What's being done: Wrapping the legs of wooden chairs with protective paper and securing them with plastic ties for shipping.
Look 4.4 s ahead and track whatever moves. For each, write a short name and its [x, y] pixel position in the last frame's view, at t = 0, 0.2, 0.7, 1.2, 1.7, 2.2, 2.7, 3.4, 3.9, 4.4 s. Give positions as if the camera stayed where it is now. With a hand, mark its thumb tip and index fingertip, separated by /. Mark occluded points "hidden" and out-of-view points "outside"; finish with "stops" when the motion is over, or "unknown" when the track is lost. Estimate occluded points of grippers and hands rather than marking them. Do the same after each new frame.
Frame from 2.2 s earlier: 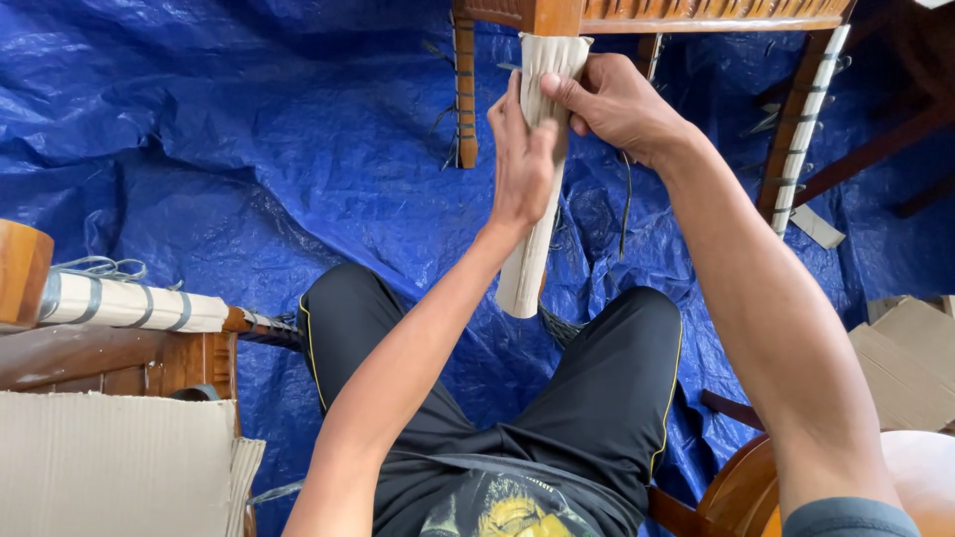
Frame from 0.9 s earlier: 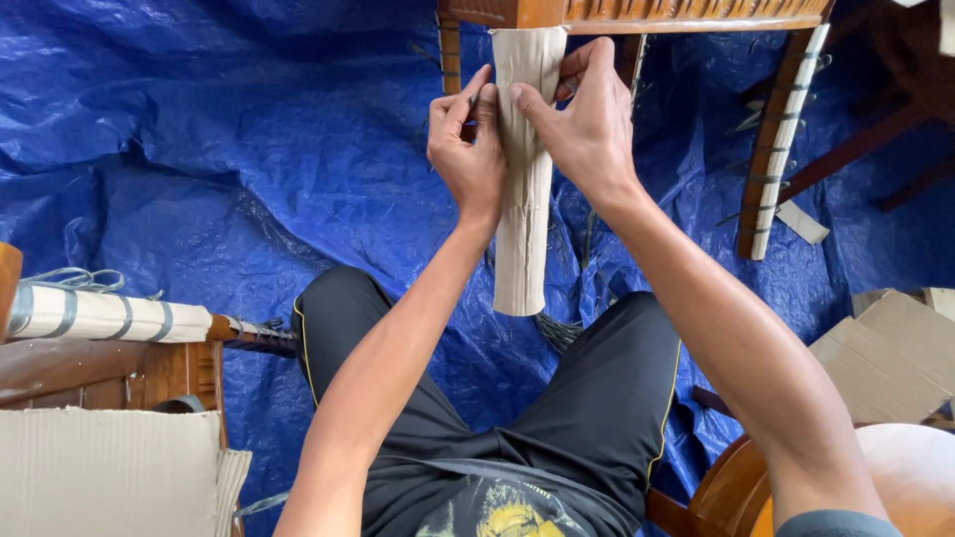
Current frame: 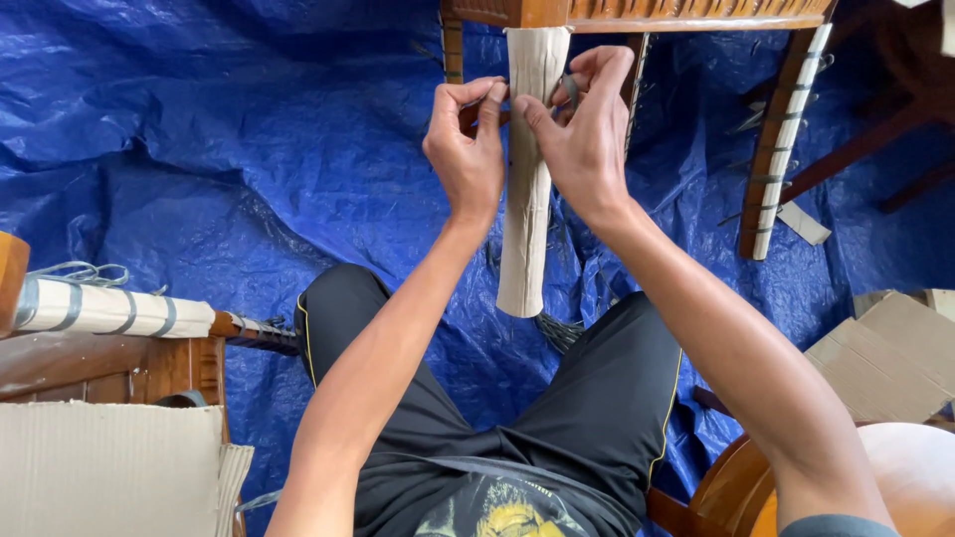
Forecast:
grey plastic tie: [569, 90] [562, 100] [561, 79] [525, 99] [541, 73] [560, 63] [550, 71] [541, 87] [534, 74] [534, 83]
left hand: [500, 85]/[492, 91] [501, 86]/[492, 96] [463, 83]/[462, 84] [517, 112]/[512, 104] [537, 106]/[534, 88] [506, 90]/[515, 44] [547, 91]/[542, 46] [478, 66]/[498, 67] [528, 83]/[513, 81] [523, 79]/[531, 86]
right hand: [517, 97]/[577, 64] [549, 95]/[553, 85] [567, 90]/[551, 69] [533, 90]/[522, 68] [534, 95]/[521, 83] [541, 69]/[528, 73] [533, 87]/[532, 82] [540, 66]/[530, 74] [537, 92]/[542, 78] [533, 98]/[543, 89]

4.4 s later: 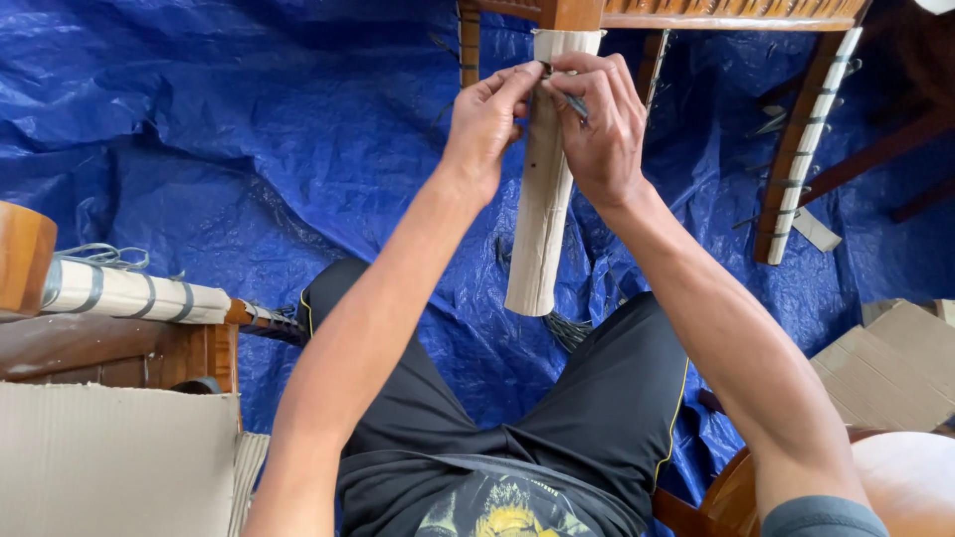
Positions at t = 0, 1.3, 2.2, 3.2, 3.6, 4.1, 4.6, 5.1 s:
grey plastic tie: [552, 78] [568, 67] [533, 50] [561, 61] [555, 57] [549, 63] [552, 62] [553, 49]
left hand: [540, 73]/[548, 81] [493, 27]/[499, 38] [513, 65]/[510, 80] [548, 74]/[553, 55] [547, 70]/[544, 57] [546, 68]/[536, 58] [558, 84]/[546, 72] [546, 91]/[533, 86]
right hand: [551, 92]/[563, 84] [598, 78]/[610, 88] [542, 53]/[558, 51] [564, 45]/[577, 48] [561, 75]/[563, 57] [566, 69]/[570, 45] [569, 64]/[571, 38] [560, 51]/[572, 51]

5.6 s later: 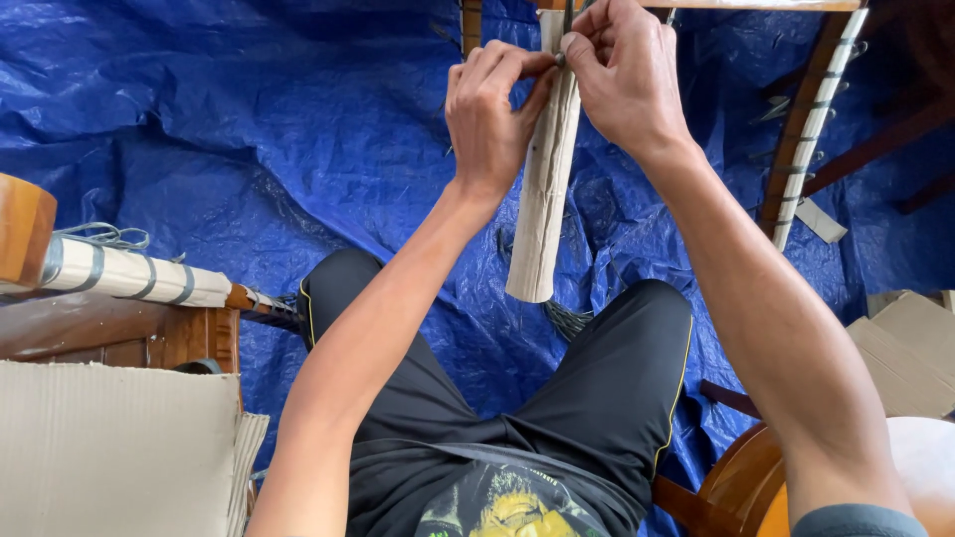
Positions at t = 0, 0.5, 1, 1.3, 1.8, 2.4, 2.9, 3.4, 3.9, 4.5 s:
grey plastic tie: [561, 57] [559, 60] hidden hidden hidden [643, 52] stops
bundle of grey plastic ties: [566, 318] [566, 318] [566, 318] [566, 318] [566, 318] [566, 318] [638, 235] [624, 248] [706, 217] [715, 223]
left hand: [552, 70]/[546, 64] [543, 72]/[531, 70] [496, 156]/[485, 140] [501, 286]/[495, 278] [585, 304]/[559, 292] [615, 255]/[606, 250] [629, 257]/[620, 255] [596, 254]/[587, 250] [681, 259]/[680, 254] [701, 267]/[696, 261]
right hand: [572, 32]/[579, 31] [585, 36]/[592, 35] [691, 164]/[699, 151] [724, 266]/[729, 259] [738, 247]/[742, 235] [813, 218]/[817, 213] [828, 190]/[833, 189] [822, 186]/[828, 184] [787, 200]/[789, 203] [765, 220]/[767, 220]

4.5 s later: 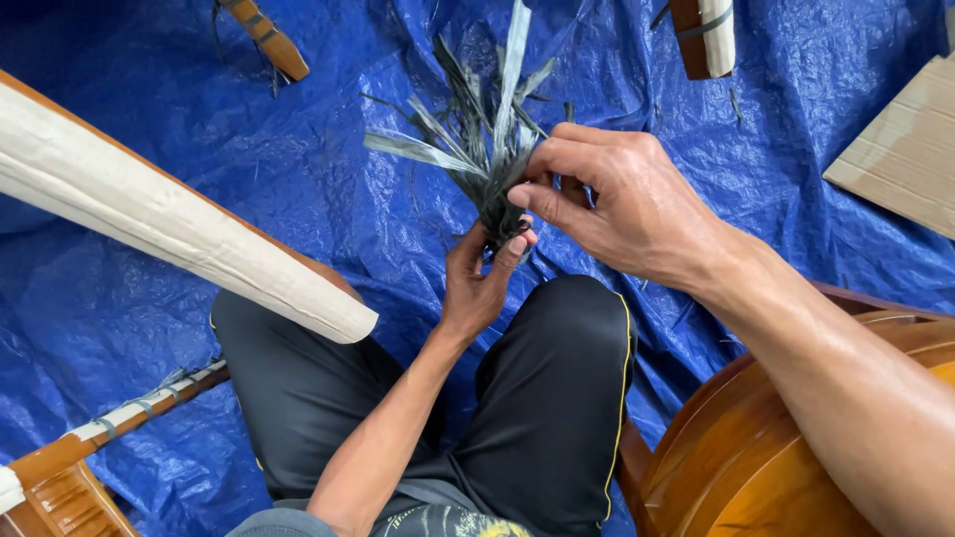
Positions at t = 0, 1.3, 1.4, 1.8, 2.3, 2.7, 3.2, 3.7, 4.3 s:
bundle of grey plastic ties: [497, 186] [340, 414] stops
grey plastic tie: [528, 149] [250, 145] [263, 162] [132, 176] [33, 239] [47, 247] [67, 278] [26, 234] [139, 203]
left hand: [522, 238]/[524, 221] [208, 192]/[280, 175] [162, 162]/[235, 150] [54, 183]/[82, 134] outside outside [90, 324]/[15, 335] outside [107, 139]/[188, 162]
right hand: [520, 197]/[534, 185] [279, 181]/[281, 169] [244, 187]/[240, 175] [205, 151]/[202, 136] [188, 205]/[126, 171] [196, 222]/[105, 170] [79, 208]/[36, 201] [66, 219]/[67, 208] [77, 255]/[20, 252]

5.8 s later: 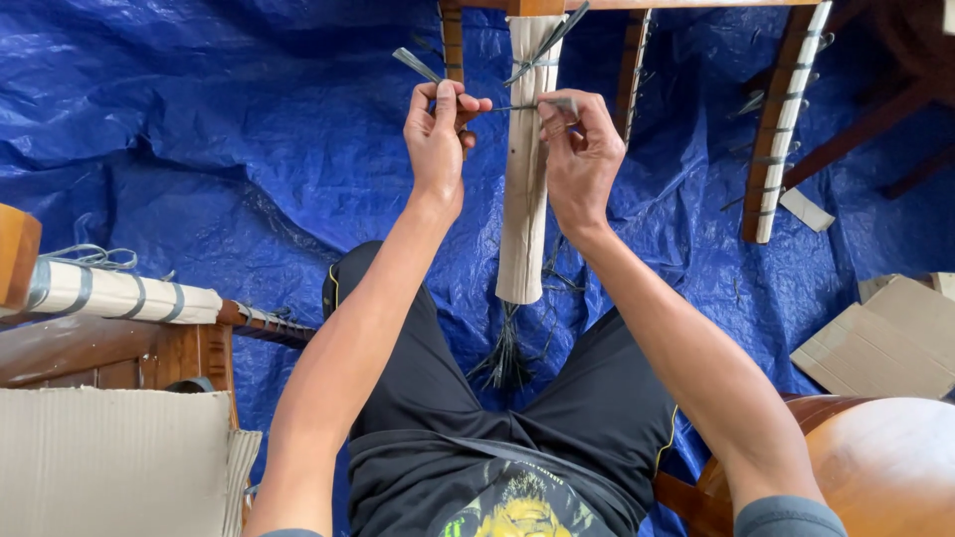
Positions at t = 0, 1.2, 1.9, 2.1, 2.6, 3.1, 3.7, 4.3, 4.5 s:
grey plastic tie: [519, 107] [540, 97] [532, 109] [532, 112] [534, 109] [535, 116] [526, 106] [537, 115] [539, 114]
left hand: [447, 83]/[459, 93] [527, 117]/[531, 87] [529, 114]/[521, 102] [527, 115]/[519, 106] [505, 108]/[488, 72] [537, 132]/[526, 125] [532, 132]/[520, 125] [514, 136]/[504, 138] [496, 142]/[489, 148]
right hand: [543, 104]/[545, 105] [545, 86]/[547, 86] [537, 107]/[538, 96] [536, 114]/[538, 100] [546, 115]/[547, 109] [545, 122]/[542, 121] [531, 101]/[530, 108] [559, 77]/[567, 90] [572, 77]/[581, 96]

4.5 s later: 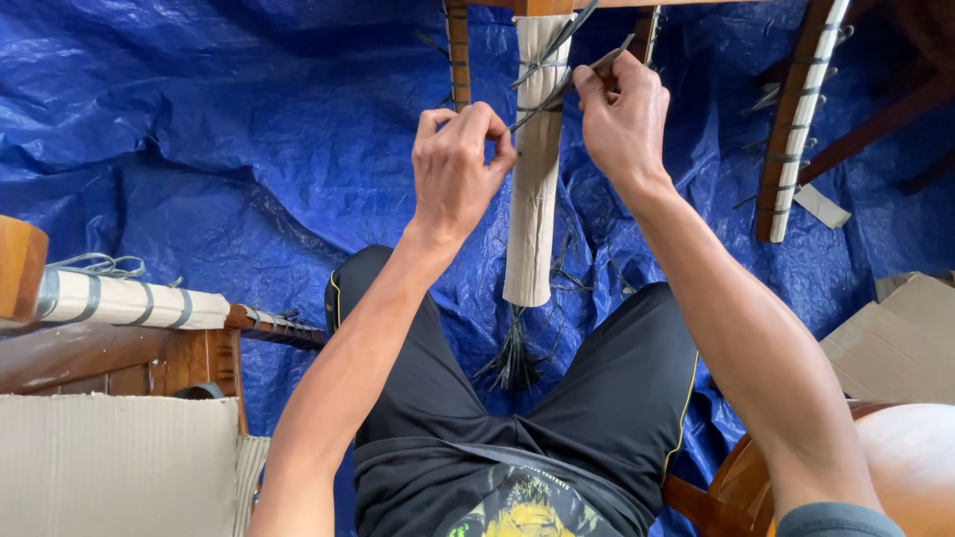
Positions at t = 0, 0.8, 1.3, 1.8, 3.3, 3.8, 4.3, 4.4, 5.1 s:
bundle of grey plastic ties: [516, 336] [516, 336] [548, 287] [678, 240] [671, 244] [673, 247] [632, 255] [617, 256] [551, 298]
grey plastic tie: [545, 106] [552, 77] stops
grey plastic tie: hidden hidden hidden hidden [747, 224] [747, 224] [756, 214] [756, 214] [781, 205]
left hand: [502, 135]/[494, 141] [511, 319]/[507, 310] [527, 303]/[519, 297] [616, 282]/[626, 268] [630, 289]/[644, 271] [646, 282]/[647, 277] [618, 286]/[620, 276] [604, 287]/[605, 283] [494, 301]/[487, 290]
right hand: [579, 69]/[588, 89] [717, 266]/[720, 259] [717, 238]/[724, 235] [732, 240]/[730, 235] [741, 235]/[724, 245] [741, 233]/[727, 244] [761, 215]/[741, 220] [763, 214]/[744, 217] [783, 199]/[778, 206]

